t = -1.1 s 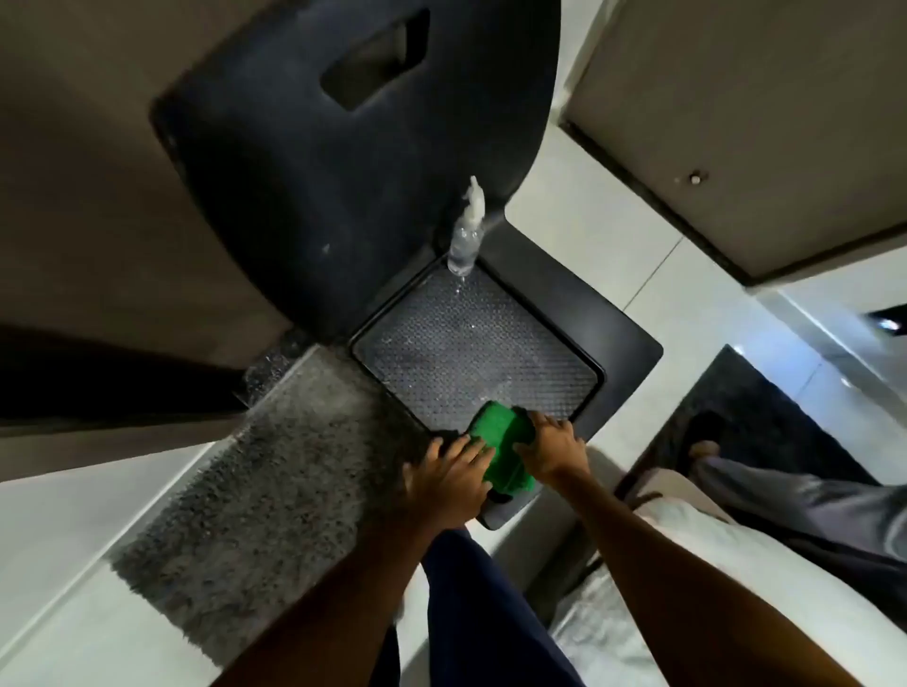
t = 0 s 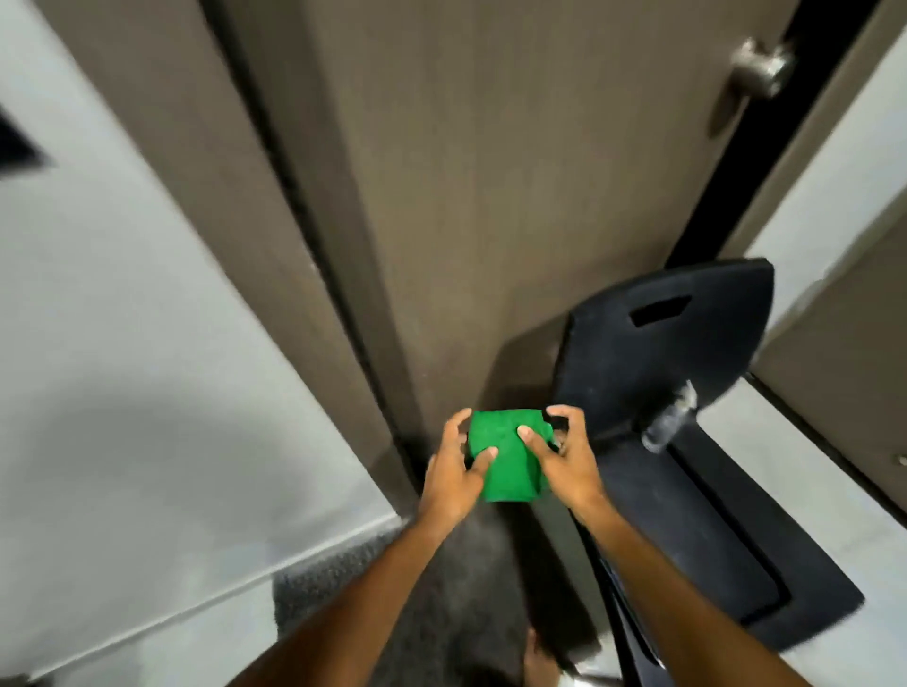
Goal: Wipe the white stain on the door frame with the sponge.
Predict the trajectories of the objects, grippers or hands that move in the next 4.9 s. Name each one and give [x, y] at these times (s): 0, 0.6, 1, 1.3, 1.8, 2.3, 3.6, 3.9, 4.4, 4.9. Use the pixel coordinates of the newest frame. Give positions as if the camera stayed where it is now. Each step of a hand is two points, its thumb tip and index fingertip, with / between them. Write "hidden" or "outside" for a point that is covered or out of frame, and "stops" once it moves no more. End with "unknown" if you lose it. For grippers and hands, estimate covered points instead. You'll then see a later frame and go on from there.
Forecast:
green sponge: [509, 453] outside outside outside outside outside hidden hidden hidden hidden
left hand: [493, 453]/[472, 416] outside unknown
right hand: [521, 437]/[544, 417] outside outside outside outside unknown

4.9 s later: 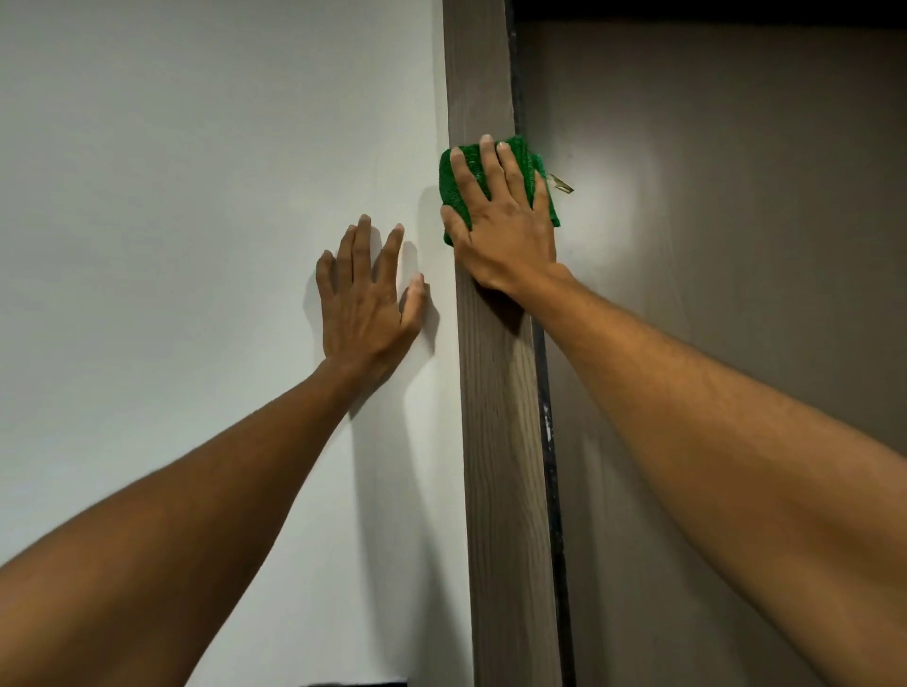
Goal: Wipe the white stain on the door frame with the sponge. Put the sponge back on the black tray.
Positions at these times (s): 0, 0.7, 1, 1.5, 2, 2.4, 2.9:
green sponge: [496, 190] [506, 343] [517, 472] [530, 685] outside outside hidden
left hand: [419, 278]/[393, 228] [440, 480]/[415, 415] [430, 604]/[420, 531] [464, 674]/[454, 609] outside outside unknown
right hand: [447, 206]/[462, 148] [457, 365]/[479, 307] [466, 496]/[490, 435] outside/[508, 620] outside outside unknown

